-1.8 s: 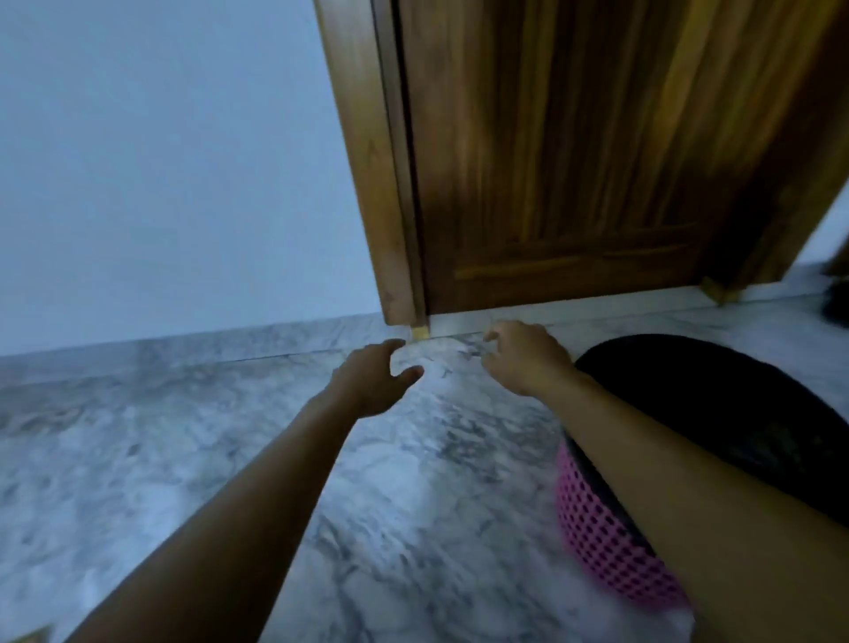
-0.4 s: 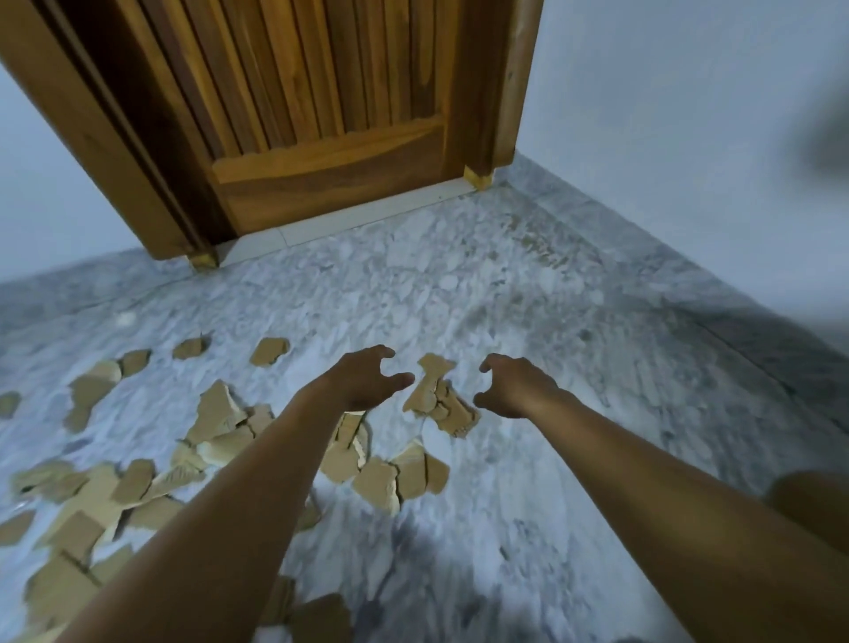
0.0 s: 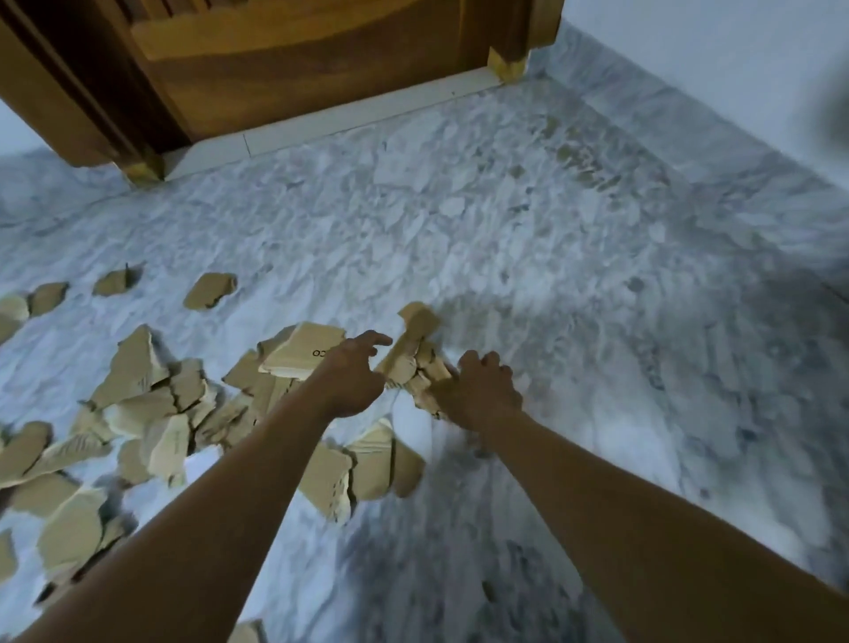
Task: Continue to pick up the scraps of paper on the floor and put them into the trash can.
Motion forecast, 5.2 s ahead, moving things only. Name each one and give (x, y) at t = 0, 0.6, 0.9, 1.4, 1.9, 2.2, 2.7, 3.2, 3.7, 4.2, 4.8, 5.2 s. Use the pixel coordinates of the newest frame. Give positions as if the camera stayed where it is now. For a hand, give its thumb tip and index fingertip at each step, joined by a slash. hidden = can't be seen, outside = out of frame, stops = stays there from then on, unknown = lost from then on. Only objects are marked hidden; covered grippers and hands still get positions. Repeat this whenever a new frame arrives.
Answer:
bunch of brown cardboard scraps: (402, 358) (402, 349) (380, 374) (403, 405) (404, 402) (363, 378) (248, 444) (227, 430) (318, 359) (314, 354) (319, 457) (326, 458)
bunch of brown cardboard scraps: (431, 384) (427, 381) (466, 389) (404, 337) (427, 340) (452, 357) (366, 450) (385, 432) (402, 419) (415, 406) (402, 395) (397, 418)
left hand: (383, 374)/(390, 338) (393, 366)/(391, 353) (372, 393)/(359, 379) (403, 426)/(387, 395) (402, 428)/(378, 400) (365, 389)/(359, 386) (245, 456)/(230, 448) (222, 443)/(204, 443) (317, 367)/(292, 346) (312, 362)/(284, 329) (307, 486)/(307, 454) (323, 481)/(309, 432)
right hand: (419, 392)/(468, 364) (430, 411)/(441, 387) (482, 410)/(489, 391) (398, 359)/(440, 324) (418, 358)/(445, 338) (430, 379)/(452, 362) (357, 477)/(396, 410) (379, 437)/(413, 387) (403, 419)/(424, 395) (424, 412)/(437, 390) (401, 383)/(427, 375) (394, 415)/(422, 407)

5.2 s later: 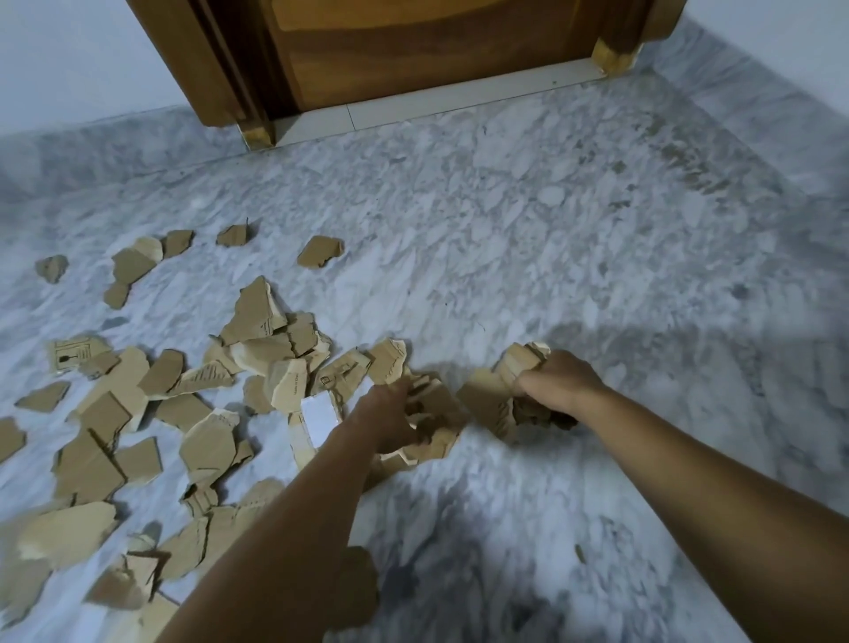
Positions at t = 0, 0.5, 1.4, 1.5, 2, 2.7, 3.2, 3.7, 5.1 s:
bunch of brown cardboard scraps: (430, 418) (327, 415) (290, 392) (292, 393) (312, 379) (414, 355) (421, 355) (422, 359) hidden
bunch of brown cardboard scraps: (507, 388) (439, 387) (460, 402) (454, 384) (445, 403) (484, 415) (486, 414) (482, 413) hidden
left hand: (428, 437)/(412, 392) (324, 434)/(305, 430) (299, 388)/(283, 397) (300, 389)/(286, 398) (319, 378)/(305, 384) (423, 359)/(385, 339) (430, 362)/(393, 342) (429, 364)/(411, 349) unknown
right hand: (510, 384)/(530, 382) (448, 377)/(464, 369) (444, 406)/(480, 384) (449, 382)/(472, 358) (423, 412)/(448, 381) (487, 408)/(499, 375) (491, 409)/(502, 383) (494, 408)/(501, 384) unknown

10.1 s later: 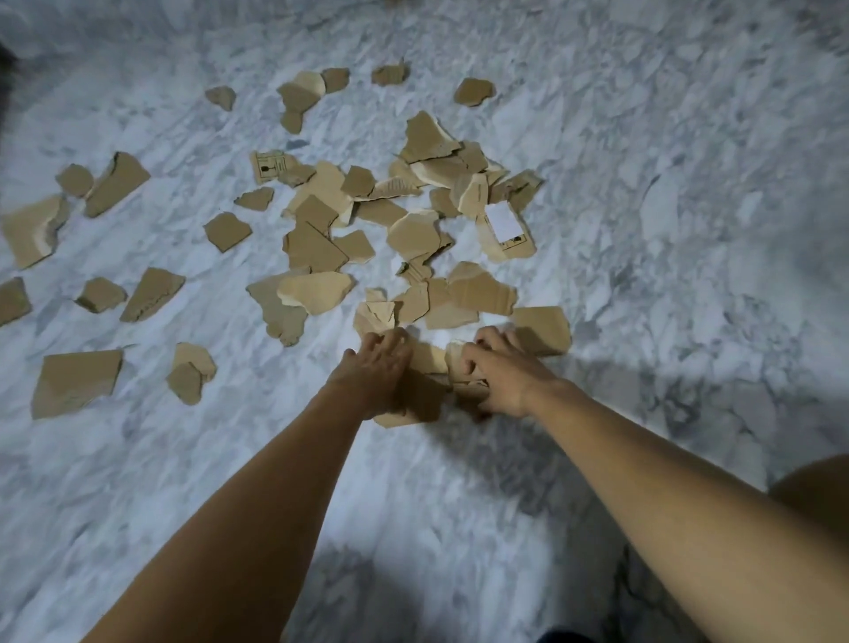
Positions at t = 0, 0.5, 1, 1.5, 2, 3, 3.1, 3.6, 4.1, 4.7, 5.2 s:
bundle of torn cardboard pieces: (411, 395) (400, 399) (376, 372) (388, 348) (335, 319) (400, 380) (402, 377) (384, 370) (272, 372) (304, 332) (295, 347)
handful of torn cardboard pieces: (467, 371) (461, 378) (552, 311) (528, 329) (471, 286) (451, 312) (451, 309) (480, 282) (421, 350) (371, 377) (414, 378)
left hand: (403, 409)/(405, 337) (399, 395)/(401, 345) (394, 374)/(364, 356) (400, 357)/(377, 313) (355, 306)/(338, 314) (402, 384)/(386, 346) (403, 382)/(389, 346) (391, 373)/(375, 344) (274, 375)/(266, 338) (306, 332)/(286, 295) (300, 342)/(268, 328)
right hand: (477, 413)/(469, 374) (459, 413)/(467, 371) (533, 336)/(558, 318) (513, 345)/(547, 302) (460, 302)/(486, 258) (444, 332)/(455, 278) (447, 332)/(458, 274) (465, 288)/(495, 244) (415, 384)/(430, 344) (372, 406)/(375, 355) (385, 412)/(408, 364)

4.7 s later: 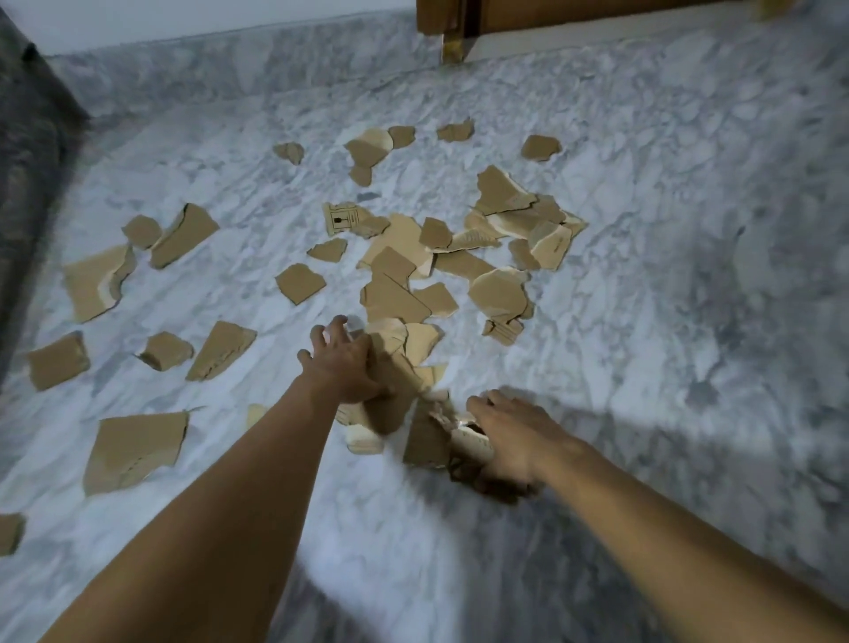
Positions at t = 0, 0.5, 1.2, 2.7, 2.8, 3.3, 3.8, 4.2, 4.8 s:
bundle of torn cardboard pieces: (382, 391) (381, 409) (285, 474) (655, 322) (782, 344) hidden hidden hidden hidden
handful of torn cardboard pieces: (462, 444) (527, 450) (415, 447) hidden hidden hidden hidden hidden hidden
left hand: (392, 393)/(366, 351) (395, 406)/(356, 389) (291, 479)/(266, 460) (707, 245)/(658, 266) outside/(805, 258) unknown
right hand: (476, 481)/(471, 420) (515, 495)/(528, 434) (407, 491)/(418, 431) (722, 277)/(682, 282) outside/(804, 300) unknown

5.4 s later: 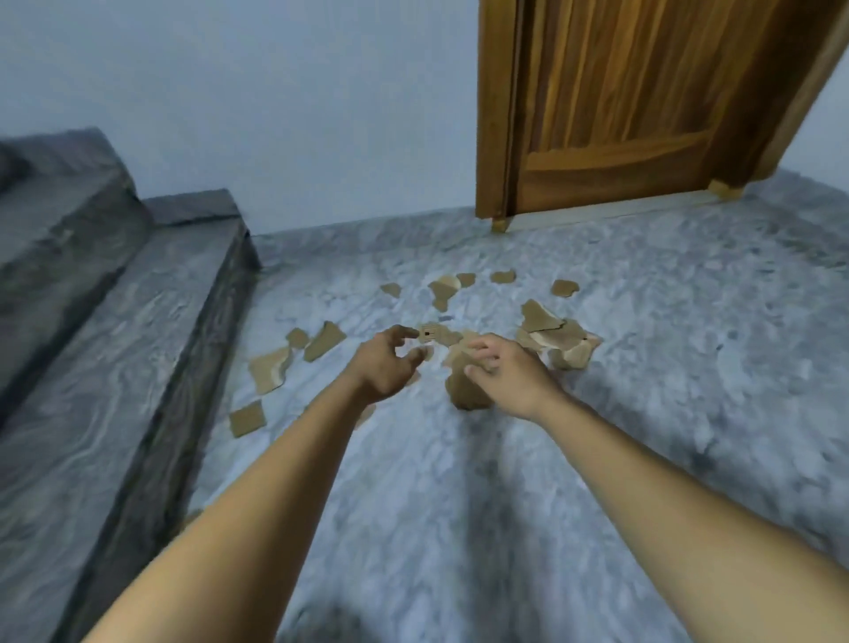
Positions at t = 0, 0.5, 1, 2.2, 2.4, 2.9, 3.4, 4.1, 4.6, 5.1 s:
bunch of small cardboard scraps: hidden hidden (201, 516) (254, 419) (256, 377) (246, 407) (249, 414) (263, 351) (275, 354) (300, 319)
stack of flat cardboard scraps: hidden (282, 465) (282, 465) (347, 407) (341, 402) (349, 428) (304, 421) (323, 343) (319, 344) (357, 317)
left hand: (426, 347)/(416, 335) (301, 351)/(297, 345) (214, 480)/(200, 463) (267, 423)/(253, 434) (257, 382)/(249, 389) (250, 421)/(250, 418) (255, 425)/(241, 410) (276, 358)/(269, 354) (293, 355)/(271, 350) (305, 326)/(294, 326)
right hand: (467, 368)/(461, 348) (337, 366)/(335, 348) (273, 460)/(272, 421) (358, 416)/(347, 395) (352, 409)/(338, 390) (356, 433)/(346, 410) (308, 430)/(313, 400) (324, 348)/(325, 326) (323, 352)/(321, 326) (364, 320)/(371, 314)

